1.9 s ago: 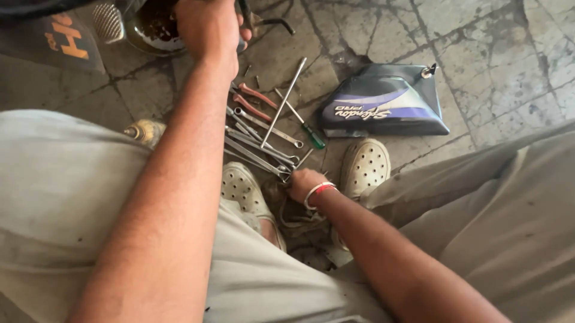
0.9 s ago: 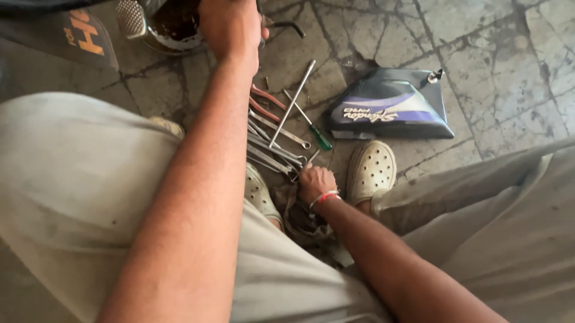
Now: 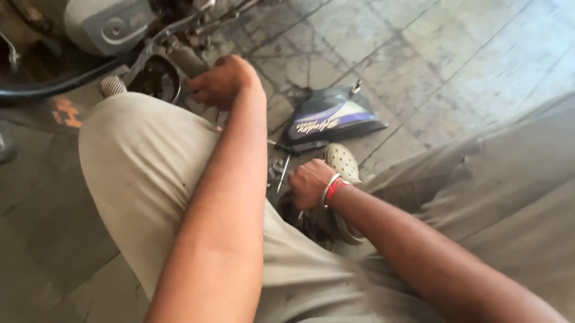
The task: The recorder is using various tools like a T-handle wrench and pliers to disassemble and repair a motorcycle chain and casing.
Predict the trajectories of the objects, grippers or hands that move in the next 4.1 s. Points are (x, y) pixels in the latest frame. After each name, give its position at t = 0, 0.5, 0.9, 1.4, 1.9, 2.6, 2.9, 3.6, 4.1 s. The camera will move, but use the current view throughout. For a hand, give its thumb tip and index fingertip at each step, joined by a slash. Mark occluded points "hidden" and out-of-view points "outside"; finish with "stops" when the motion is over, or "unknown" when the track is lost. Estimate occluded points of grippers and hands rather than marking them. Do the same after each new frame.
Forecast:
steel T-handle socket wrench: (302, 205) (305, 98) (327, 31) (298, 39) (300, 42) (300, 35) (297, 42) (295, 38) (297, 26)
left hand: (221, 60)/(189, 78) (251, 47)/(211, 76) (285, 11)/(271, 23) (277, 3)/(286, 14) outside/(285, 9) outside/(288, 5) (276, 6)/(284, 14) outside (364, 58)/(343, 59)
right hand: (300, 194)/(310, 188) (301, 119)/(330, 113) (342, 11)/(335, 27) (316, 42)/(304, 47) (317, 40)/(300, 42) (319, 34)/(303, 36) (317, 40)/(303, 42) (303, 53)/(300, 57) (307, 59)/(301, 50)

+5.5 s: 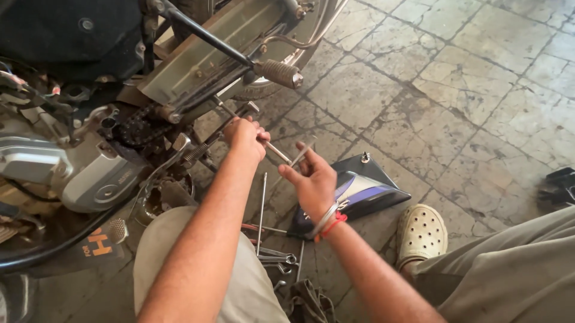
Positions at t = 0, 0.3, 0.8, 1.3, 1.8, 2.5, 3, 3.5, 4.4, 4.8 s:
steel T-handle socket wrench: (268, 144) (267, 145) (261, 146) (258, 149) (257, 143) (253, 145) (252, 148) (255, 143) (250, 144) (249, 142)
left hand: (243, 122)/(248, 121) (240, 119)/(245, 120) (236, 117)/(242, 117) (235, 117)/(239, 115) (230, 114)/(236, 113) (218, 109)/(223, 109) (205, 101)/(215, 110) (206, 103)/(214, 102) (212, 104)/(215, 106) (212, 109)/(214, 106)
right hand: (286, 166)/(289, 157) (293, 168)/(294, 167) (281, 175)/(283, 161) (282, 168)/(282, 159) (303, 157)/(269, 188) (317, 161)/(295, 195) (289, 158)/(235, 194) (286, 165)/(283, 155) (277, 160)/(263, 137) (260, 152)/(264, 155)

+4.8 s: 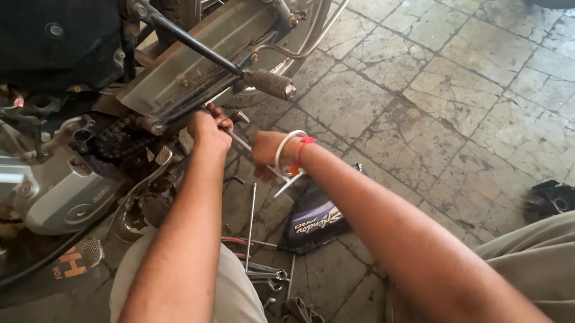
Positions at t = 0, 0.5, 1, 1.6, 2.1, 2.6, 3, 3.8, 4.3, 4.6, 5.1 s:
steel T-handle socket wrench: (244, 145) (243, 145) (243, 148) (364, 144) (386, 103) (367, 104) (366, 78) (348, 70) (345, 75) (347, 72) (344, 79)
left hand: (207, 111)/(209, 108) (202, 103)/(206, 105) (203, 103)/(207, 107) (237, 140)/(238, 146) (285, 210)/(282, 219) (309, 147)/(301, 159) (313, 60)/(314, 60) (303, 50)/(306, 50) (324, 56)/(312, 59) (412, 69)/(387, 74) (414, 83)/(392, 90)
right hand: (255, 156)/(260, 159) (259, 166)/(268, 157) (265, 164)/(265, 174) (375, 140)/(381, 143) (403, 75)/(393, 117) (407, 88)/(369, 114) (379, 76)/(375, 81) (364, 67)/(359, 73) (358, 83)/(353, 87) (358, 94)/(353, 82) (358, 93)/(357, 85)

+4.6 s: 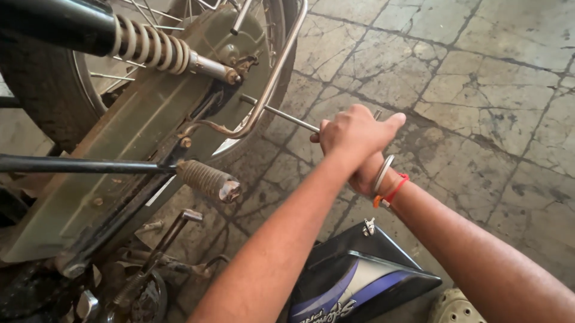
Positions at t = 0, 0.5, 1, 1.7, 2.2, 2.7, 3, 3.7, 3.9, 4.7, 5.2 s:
steel T-handle socket wrench: (307, 126) (310, 129) (301, 123) (304, 131) (303, 130) (302, 131) (300, 133) (298, 142) (301, 138) (357, 196) (357, 196)
left hand: (399, 107)/(367, 112) (408, 121)/(381, 127) (324, 105)/(323, 111) (271, 107)/(285, 111) (267, 108)/(281, 111) (265, 106)/(281, 111) (260, 105)/(277, 109) (249, 103)/(264, 104) (238, 94)/(253, 100) (270, 245)/(268, 255) (272, 223)/(260, 238)
right hand: (327, 156)/(317, 137) (332, 143)/(329, 132) (337, 146)/(333, 131) (336, 156)/(339, 136) (347, 156)/(344, 153) (331, 172)/(339, 142) (358, 154)/(353, 165) (344, 168)/(356, 164) (329, 171)/(331, 170) (387, 171)/(391, 194) (392, 179)/(398, 195)

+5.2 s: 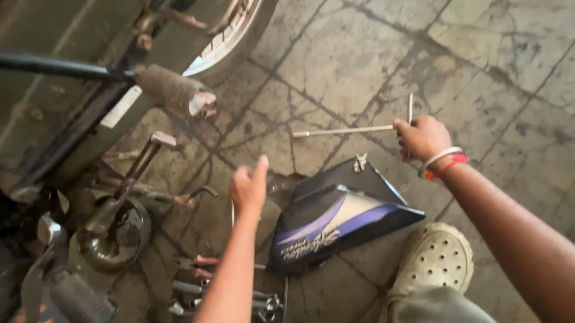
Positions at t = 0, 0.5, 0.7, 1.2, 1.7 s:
steel T-handle socket wrench: (359, 130) (351, 119) stops
olive-grey lower chain cover: (128, 108) (142, 103) (164, 107) (271, 122) (364, 140)
left hand: (263, 161)/(250, 177) (172, 64)/(160, 66) (187, 96)/(179, 95) (281, 126)/(277, 124) (355, 142)/(356, 131)
right hand: (396, 121)/(399, 139) (406, 131)/(413, 132) (401, 140)/(407, 141) (400, 134)/(409, 133) (464, 141)/(465, 128)

